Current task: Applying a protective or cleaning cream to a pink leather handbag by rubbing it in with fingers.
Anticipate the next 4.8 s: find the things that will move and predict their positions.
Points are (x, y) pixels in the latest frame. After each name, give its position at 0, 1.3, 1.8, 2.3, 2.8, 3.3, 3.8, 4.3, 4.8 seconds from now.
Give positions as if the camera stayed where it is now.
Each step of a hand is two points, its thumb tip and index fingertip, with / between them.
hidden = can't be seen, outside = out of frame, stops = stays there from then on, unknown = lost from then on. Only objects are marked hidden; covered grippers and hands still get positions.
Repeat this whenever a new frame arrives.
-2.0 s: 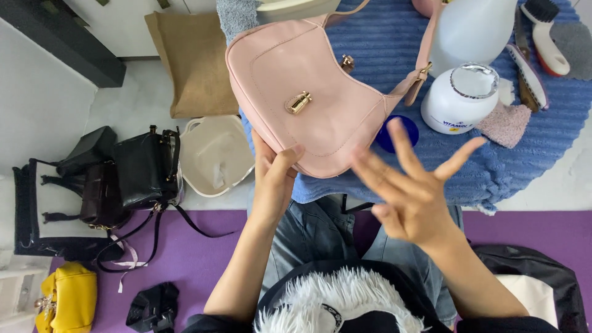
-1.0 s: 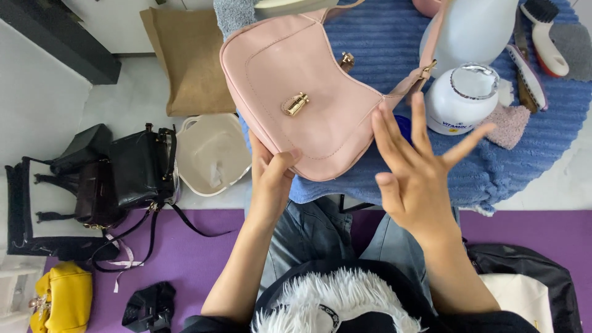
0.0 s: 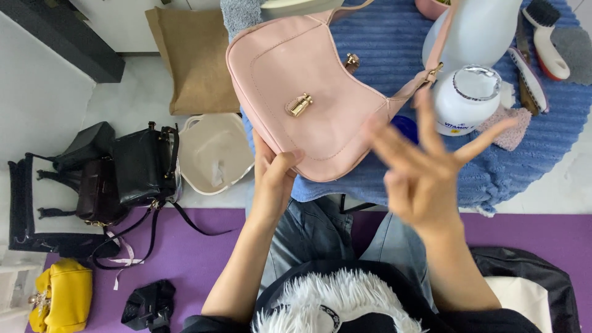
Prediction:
pink leather handbag: (303, 98) (307, 98) (306, 102) (306, 105) (312, 136) (287, 209) (300, 104) (302, 102) (306, 94)
left hand: (294, 157)/(282, 117) (294, 158)/(286, 117) (289, 141)/(286, 119) (227, 60)/(244, 86) (233, 130)/(253, 107) (202, 188)/(228, 149) (259, 163)/(235, 147) (269, 172)/(242, 141) (265, 158)/(240, 128)
right hand: (388, 168)/(358, 126) (474, 131)/(472, 107) (463, 96)/(477, 83) (492, 91)/(489, 89) (479, 183)/(479, 155) (527, 227)/(540, 208) (387, 210)/(382, 189) (362, 183)/(372, 130) (367, 149)/(365, 113)

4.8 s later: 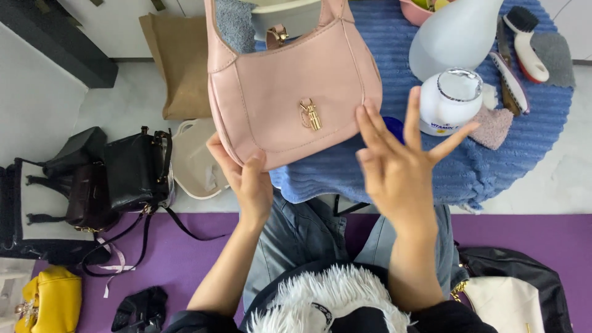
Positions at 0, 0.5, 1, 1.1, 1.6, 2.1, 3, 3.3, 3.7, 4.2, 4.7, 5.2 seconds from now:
left hand: (257, 160)/(233, 131) (255, 153)/(233, 116) (250, 153)/(230, 109) (252, 153)/(231, 109) (252, 152)/(229, 113) (253, 154)/(230, 113) (252, 154)/(230, 113) stops
right hand: (354, 148)/(351, 114) (320, 186)/(317, 144) (353, 178)/(360, 125) (347, 182)/(348, 131) (394, 169)/(360, 135) (348, 164)/(353, 110) (347, 157)/(358, 107) (344, 135)/(351, 88) (364, 154)/(371, 109) (332, 176)/(348, 125) (326, 181)/(330, 133) (313, 204)/(301, 160)

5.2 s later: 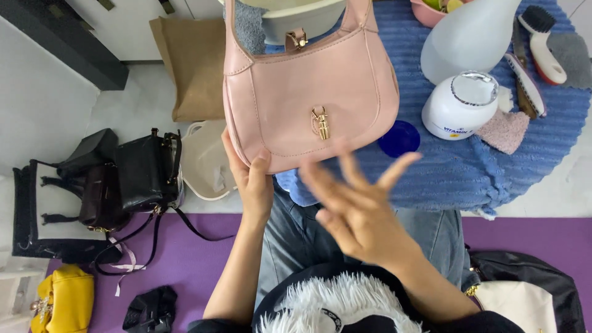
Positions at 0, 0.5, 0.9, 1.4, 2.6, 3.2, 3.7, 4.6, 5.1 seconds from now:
pink leather handbag: (311, 103) (312, 105) (308, 101) (309, 101) (310, 100) (323, 98) (327, 100) stops
left hand: (265, 157)/(240, 119) (267, 158)/(242, 122) (264, 156)/(239, 120) (266, 156)/(241, 121) (265, 158)/(251, 126) (300, 161)/(275, 140) (307, 168)/(278, 142) (301, 167)/(275, 138) (289, 161)/(277, 131)
right hand: (323, 207)/(311, 161) (340, 203)/(308, 171) (324, 207)/(315, 161) (330, 191)/(331, 142) (475, 83)/(482, 69) (368, 193)/(354, 148) (361, 174)/(362, 132) (346, 184)/(351, 133) (363, 180)/(371, 124)

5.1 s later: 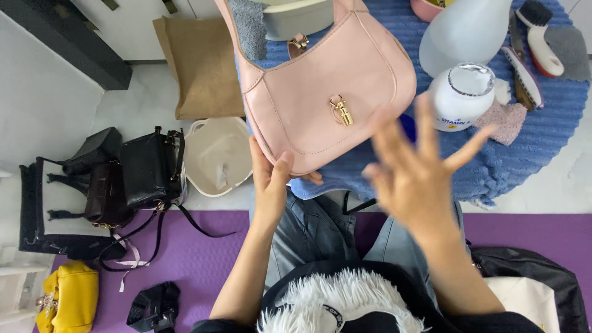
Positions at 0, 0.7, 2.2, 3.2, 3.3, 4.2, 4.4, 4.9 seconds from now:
left hand: (287, 155)/(275, 125) (281, 161)/(259, 117) (292, 168)/(271, 135) (291, 153)/(273, 127) (291, 151)/(274, 130) (295, 162)/(270, 134) (295, 160)/(271, 131) (289, 158)/(270, 131)
right hand: (361, 173)/(369, 117) (380, 166)/(376, 120) (384, 158)/(384, 116) (332, 190)/(331, 145) (349, 174)/(343, 135) (349, 163)/(345, 125) (322, 198)/(320, 152) (327, 194)/(326, 158)

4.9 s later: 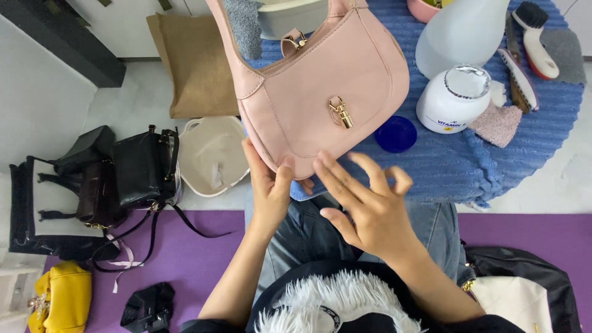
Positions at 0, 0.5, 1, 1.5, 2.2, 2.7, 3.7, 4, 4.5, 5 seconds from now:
pink leather handbag: (323, 97) (324, 97) (329, 98) (327, 97) (325, 97) (303, 99) (298, 129) (290, 162) (288, 183) (294, 188)
left hand: (287, 160)/(268, 133) (290, 159)/(273, 128) (290, 160)/(275, 128) (288, 160)/(272, 133) (288, 159)/(275, 133) (256, 163)/(228, 131) (216, 159)/(218, 111) (200, 153)/(219, 112) (195, 156)/(219, 122) (207, 157)/(233, 125)
right hand: (325, 197)/(324, 161) (321, 203)/(317, 170) (323, 207)/(319, 172) (325, 206)/(320, 159) (382, 158)/(367, 119) (367, 171)/(360, 127) (377, 231)/(354, 174) (403, 226)/(364, 158) (421, 301)/(356, 222) outside/(343, 272)

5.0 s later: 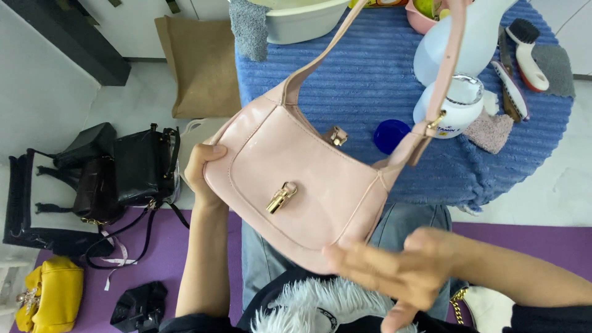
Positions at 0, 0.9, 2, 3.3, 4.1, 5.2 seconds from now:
pink leather handbag: (296, 185) (298, 89) (284, 80) (304, 78) (307, 78) (318, 77)
left hand: (214, 150)/(239, 122) (255, 132)/(227, 89) (292, 150)/(286, 148) (317, 171)/(317, 157) (322, 176)/(319, 162) (333, 176)/(326, 160)
right hand: (386, 329)/(343, 265) (441, 122)/(460, 94) (357, 197)/(359, 149) (321, 180)/(334, 131) (338, 173)/(343, 127) (341, 175)/(369, 125)

